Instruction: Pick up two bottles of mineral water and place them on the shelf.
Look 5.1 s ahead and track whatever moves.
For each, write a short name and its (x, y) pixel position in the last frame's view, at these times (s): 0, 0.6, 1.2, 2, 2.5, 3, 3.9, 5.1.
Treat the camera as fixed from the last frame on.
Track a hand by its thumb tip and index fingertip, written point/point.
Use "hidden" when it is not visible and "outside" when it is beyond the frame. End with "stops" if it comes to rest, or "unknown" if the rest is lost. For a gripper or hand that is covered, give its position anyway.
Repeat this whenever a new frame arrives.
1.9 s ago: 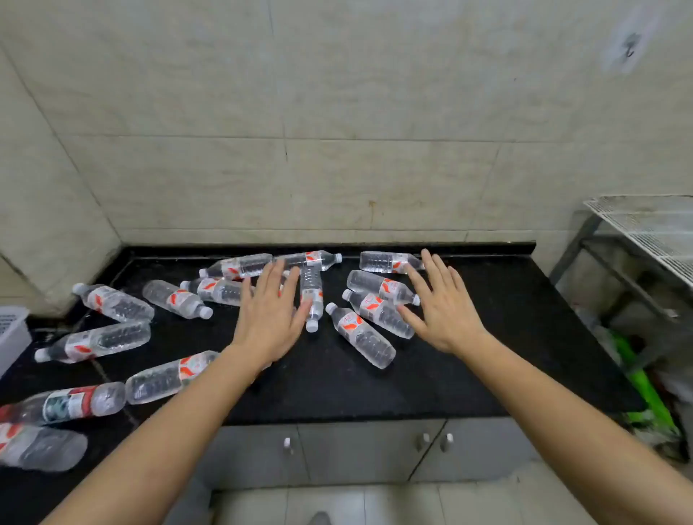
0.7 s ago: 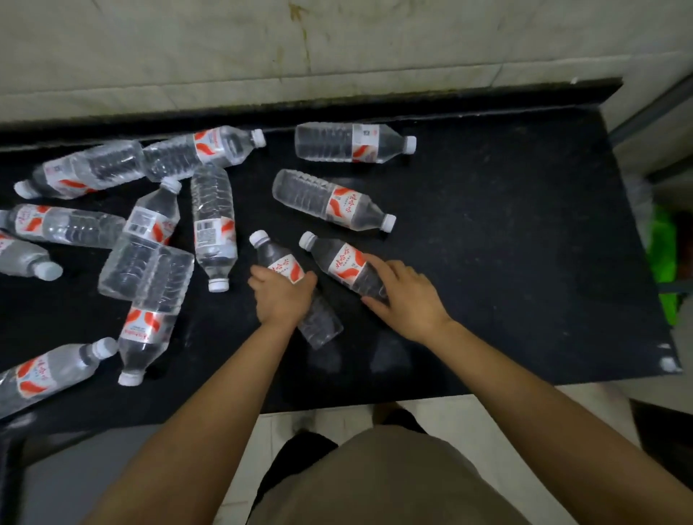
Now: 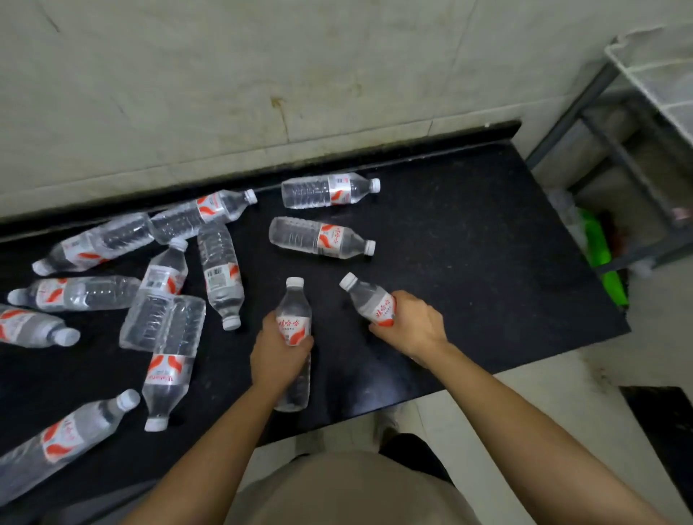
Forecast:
clear water bottle with white cap: (293, 344) (292, 349) (459, 293) outside outside outside outside outside
clear water bottle with white cap: (379, 307) (398, 342) (600, 347) outside outside outside outside outside
left hand: (312, 338)/(282, 313) (315, 363)/(279, 326) (519, 317)/(476, 256) outside outside outside outside outside/(668, 25)
right hand: (373, 326)/(391, 308) (372, 356)/(411, 322) (584, 344)/(635, 336) outside outside outside outside outside

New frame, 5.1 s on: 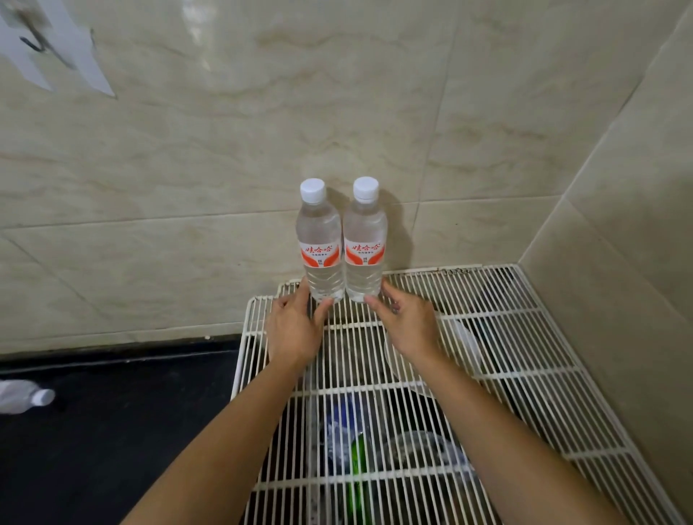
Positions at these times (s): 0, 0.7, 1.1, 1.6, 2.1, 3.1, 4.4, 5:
left hand: (329, 296)/(316, 283) (279, 279)/(243, 235) (142, 462)/(78, 414) outside outside outside outside outside
right hand: (366, 294)/(380, 275) (392, 255)/(423, 202) (266, 383)/(287, 295) outside outside outside outside outside

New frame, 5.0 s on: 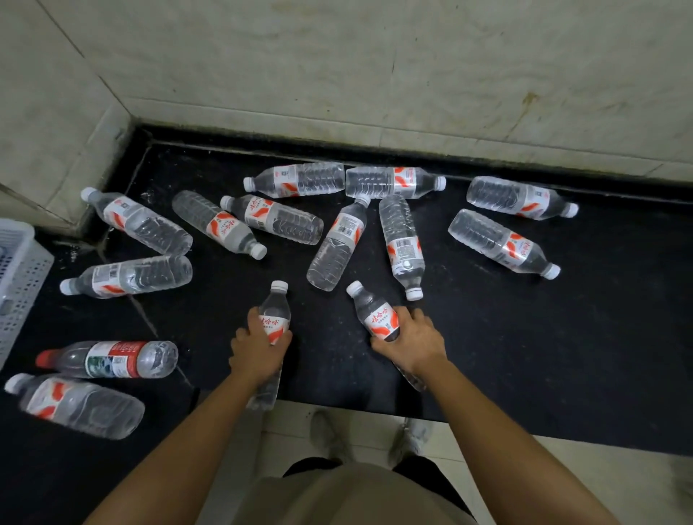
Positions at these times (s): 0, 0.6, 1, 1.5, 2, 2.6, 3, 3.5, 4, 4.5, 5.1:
clear water bottle with white cap: (270, 341) (375, 354) outside outside outside outside outside outside outside outside outside
clear water bottle with white cap: (386, 330) (496, 414) outside outside outside outside outside outside outside outside outside
left hand: (289, 332)/(256, 309) (400, 364)/(389, 339) outside outside outside outside outside outside outside outside outside
right hand: (373, 339)/(393, 314) (476, 410)/(493, 401) outside unknown

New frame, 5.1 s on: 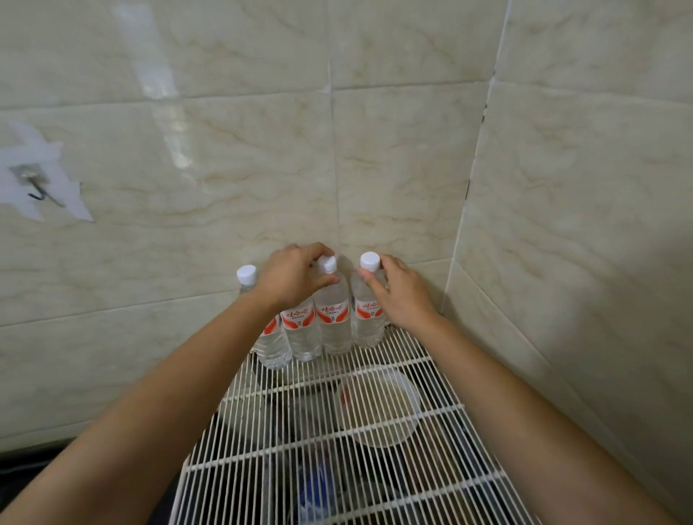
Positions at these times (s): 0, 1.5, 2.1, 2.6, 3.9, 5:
left hand: (340, 278)/(329, 254) outside unknown
right hand: (362, 269)/(372, 261) outside outside outside outside outside

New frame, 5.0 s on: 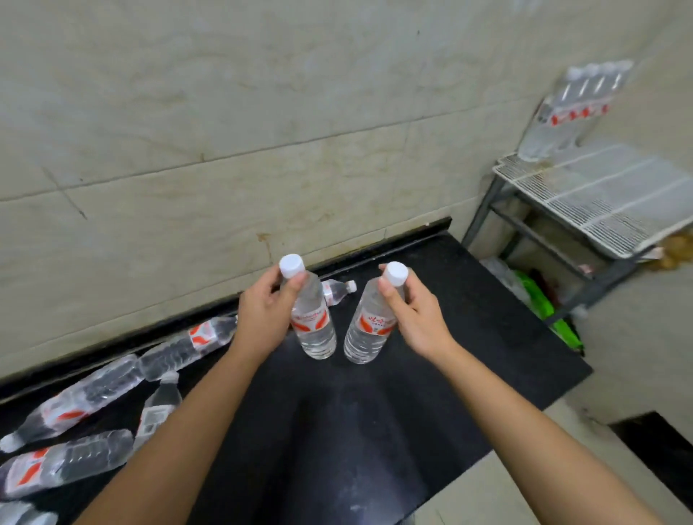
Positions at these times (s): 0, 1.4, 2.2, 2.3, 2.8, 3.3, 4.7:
clear water bottle with white cap: (309, 310) outside (629, 132) (631, 130) (637, 128) (597, 121) (580, 123)
clear water bottle with white cap: (375, 315) outside (661, 131) (656, 131) (653, 130) (602, 121) (590, 119)
left hand: (303, 275)/(307, 272) outside (649, 95)/(627, 98) (650, 95)/(633, 88) (649, 95)/(630, 93) (615, 85)/(593, 84) (589, 155)/(559, 147)
right hand: (380, 281)/(379, 275) outside (681, 98)/(665, 96) (678, 97)/(655, 94) (678, 90)/(653, 93) (628, 84)/(605, 86) (619, 140)/(607, 127)

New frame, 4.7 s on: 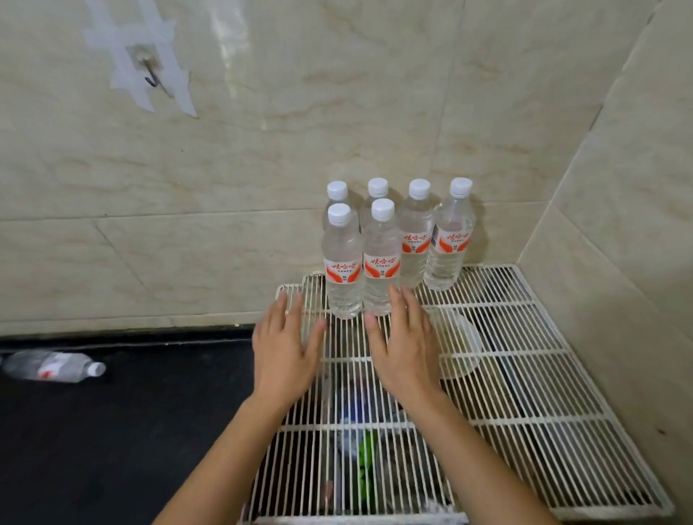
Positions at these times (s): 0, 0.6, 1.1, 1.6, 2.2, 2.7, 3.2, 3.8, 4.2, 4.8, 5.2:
left hand: (323, 319)/(298, 291) (4, 503)/outside outside outside outside outside outside outside outside outside outside
right hand: (371, 311)/(396, 281) (132, 428)/(160, 359) outside outside outside outside outside outside outside outside outside

